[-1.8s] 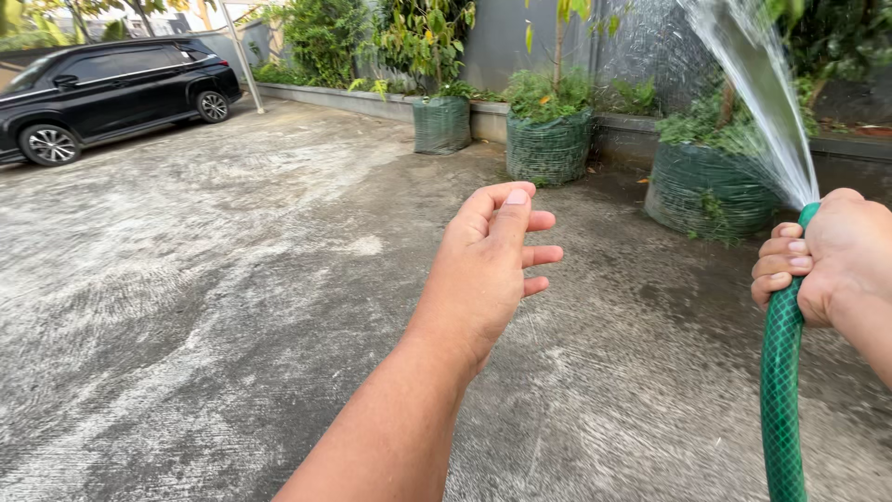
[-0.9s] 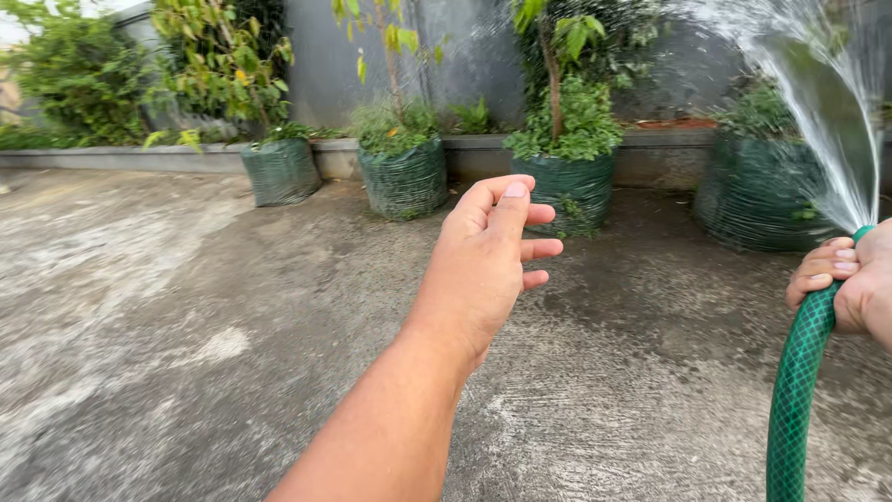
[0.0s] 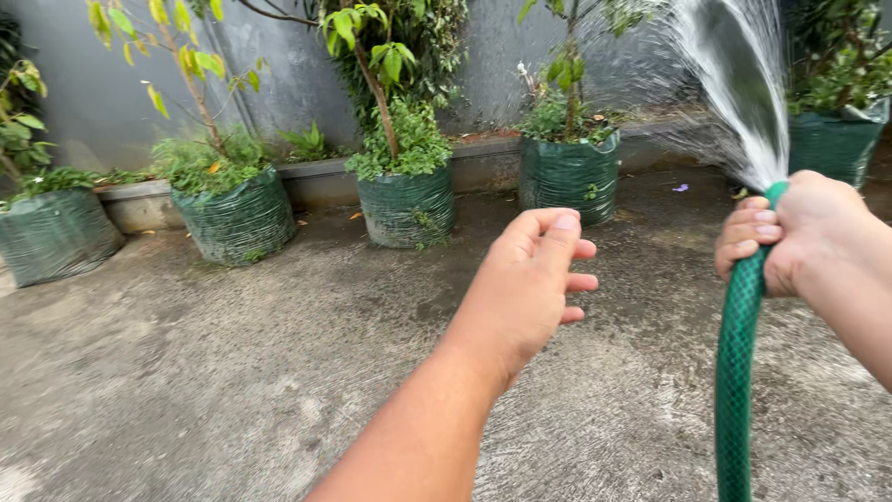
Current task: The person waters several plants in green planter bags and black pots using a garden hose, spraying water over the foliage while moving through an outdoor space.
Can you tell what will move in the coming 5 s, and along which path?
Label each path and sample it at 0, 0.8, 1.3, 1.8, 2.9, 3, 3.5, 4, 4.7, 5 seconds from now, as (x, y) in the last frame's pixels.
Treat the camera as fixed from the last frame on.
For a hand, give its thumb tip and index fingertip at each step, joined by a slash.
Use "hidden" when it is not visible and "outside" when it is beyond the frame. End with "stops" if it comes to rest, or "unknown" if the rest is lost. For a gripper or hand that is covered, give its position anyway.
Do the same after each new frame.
green garden hose: (736, 342) (716, 360) (810, 380) (864, 394) outside outside outside outside outside outside
left hand: (570, 224)/(581, 228) (720, 278)/(726, 295) (775, 308)/(746, 295) (652, 207)/(668, 213) (646, 181)/(658, 184) (655, 175)/(671, 178) (758, 153)/(755, 157) (807, 131)/(809, 140) (843, 137)/(866, 147) (852, 157)/(869, 167)
right hand: (771, 197)/(767, 201) (710, 149)/(696, 160) (862, 185)/(838, 212) (847, 207)/(836, 219) outside outside outside outside outside outside

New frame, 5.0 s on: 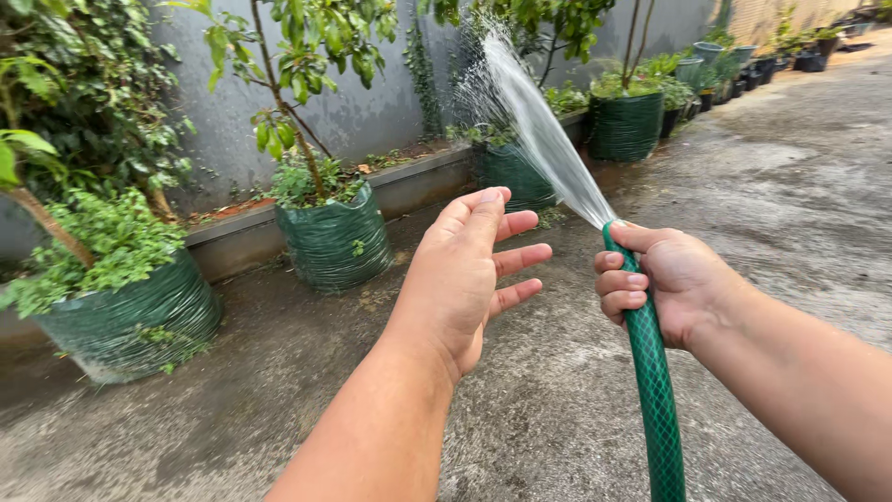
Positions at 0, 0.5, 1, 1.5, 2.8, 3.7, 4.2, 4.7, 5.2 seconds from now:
green garden hose: (649, 360) (606, 351) (623, 351) (550, 367) (332, 462) (295, 471) (279, 491) outside outside
left hand: (489, 195)/(510, 197) (499, 212)/(513, 213) (536, 219)/(550, 225) (463, 240)/(480, 244) (200, 378)/(219, 364) (40, 392)/(99, 362) (81, 421)/(126, 383) outside/(51, 438) outside
right hand: (616, 223)/(615, 241) (570, 221)/(568, 226) (606, 218)/(604, 222) (509, 245)/(504, 244) (229, 324)/(225, 327) (180, 318)/(187, 321) (176, 337)/(182, 335) (78, 388)/(104, 376) outside

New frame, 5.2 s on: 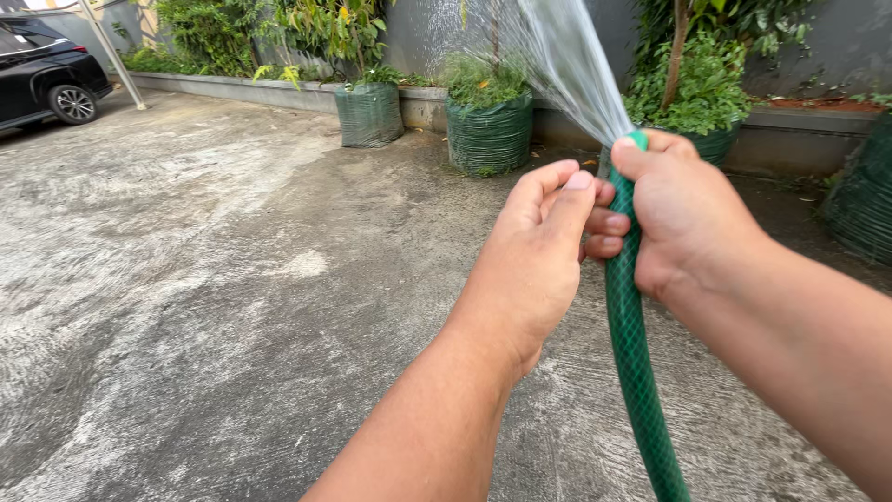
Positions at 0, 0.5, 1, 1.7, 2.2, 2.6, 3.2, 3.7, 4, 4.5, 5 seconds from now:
green garden hose: (626, 321) (609, 210) (573, 172) (598, 189) (635, 189) (650, 197) (687, 226) (619, 295) (610, 312) (548, 287) (461, 228)
left hand: (582, 179)/(594, 170) outside outside outside/(514, 1) (473, 18)/(498, 17) (475, 26)/(502, 23) (477, 60)/(501, 58) (452, 114)/(470, 105) (448, 136)/(464, 129) (370, 150)/(388, 142) (296, 107)/(322, 106)
right hand: (620, 141)/(626, 144) outside outside outside outside outside outside/(665, 11) (600, 132)/(597, 139) (588, 158)/(581, 159) (510, 155)/(514, 156) (426, 121)/(435, 122)

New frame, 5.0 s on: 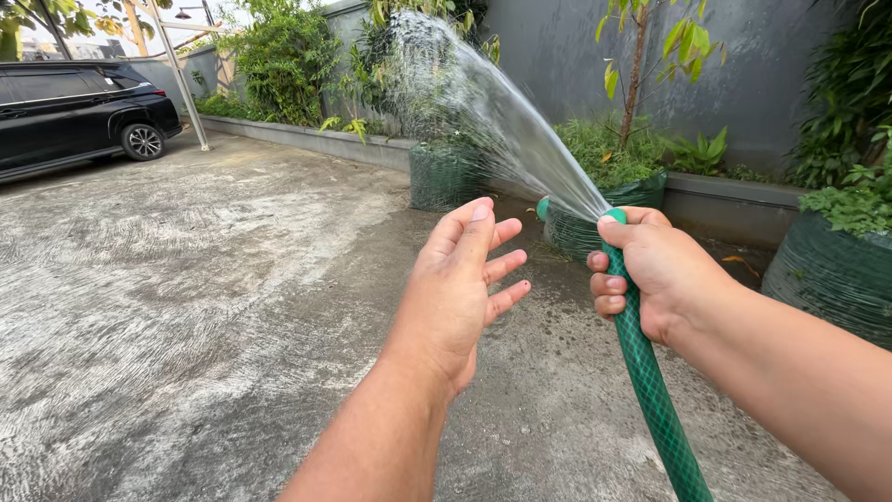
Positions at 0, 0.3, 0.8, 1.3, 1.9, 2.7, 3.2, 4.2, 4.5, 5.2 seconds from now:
green garden hose: (640, 357) (605, 308) (587, 274) (576, 247) (568, 219) (589, 218) (546, 221) (541, 218) (550, 220) (516, 223)
left hand: (482, 210)/(493, 202) (456, 184)/(476, 183) (442, 135)/(462, 136) (443, 117)/(461, 118) (480, 95)/(497, 96) (477, 72)/(489, 75) (456, 106)/(466, 110) (535, 86)/(526, 96) (544, 91)/(529, 101) (501, 102)/(480, 111)
right hand: (603, 223)/(610, 223) (579, 176)/(585, 177) (574, 160)/(581, 163) (564, 132)/(573, 134) (559, 126)/(564, 128) (563, 73)/(560, 84) (531, 93)/(527, 104) (534, 98)/(523, 106) (543, 104)/(534, 112) (496, 115)/(488, 123)

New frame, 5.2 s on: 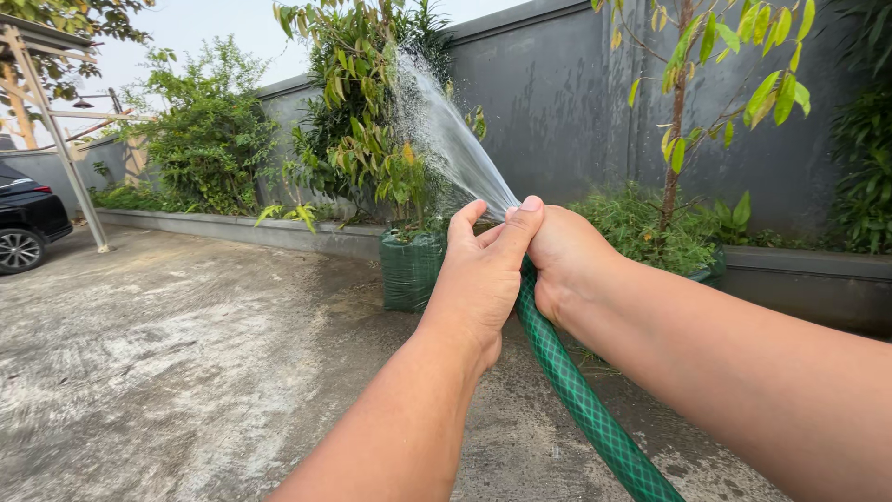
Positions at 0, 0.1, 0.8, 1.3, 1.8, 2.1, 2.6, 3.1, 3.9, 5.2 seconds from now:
green garden hose: (557, 365) (538, 365) (558, 376) (651, 389) (599, 377) (557, 375) (527, 397) (589, 413) (620, 383) (761, 412)
left hand: (535, 204)/(481, 204) (511, 204)/(457, 206) (539, 208)/(481, 200) (648, 210)/(574, 198) (584, 213)/(520, 202) (535, 209)/(477, 201) (495, 233)/(444, 220) (573, 237)/(515, 221) (619, 218)/(562, 203) (750, 232)/(678, 213)
right hand: (504, 208)/(494, 220) (484, 207)/(474, 219) (512, 205)/(506, 220) (603, 206)/(597, 229) (548, 205)/(542, 221) (502, 205)/(495, 223) (468, 224)/(464, 242) (540, 223)/(537, 239) (583, 200)/(578, 215) (716, 221)/(709, 238)

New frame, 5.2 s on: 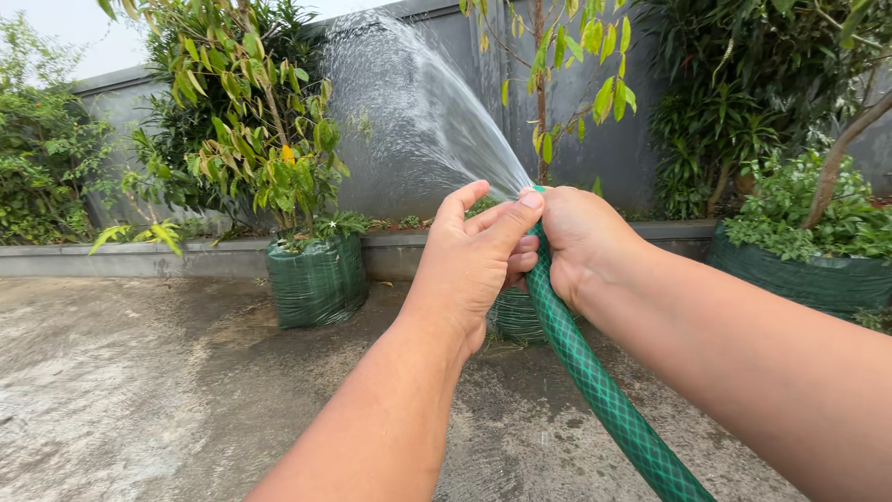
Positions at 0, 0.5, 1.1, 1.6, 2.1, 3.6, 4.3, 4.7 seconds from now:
green garden hose: (578, 358) (695, 372) (829, 405) outside (816, 376) (483, 413) (431, 428) (367, 434)
left hand: (535, 197)/(487, 186) (582, 184)/(529, 173) (679, 177)/(628, 165) (714, 194)/(667, 184) (671, 194)/(628, 183) (328, 283)/(321, 267) (372, 356)/(433, 399) (311, 373)/(354, 431)
right hand: (522, 189)/(518, 206) (634, 198)/(633, 220) (792, 196)/(783, 215) (847, 128)/(838, 141) (737, 150)/(739, 167) (396, 227)/(401, 222) (372, 192)/(374, 207) (339, 217)/(318, 250)

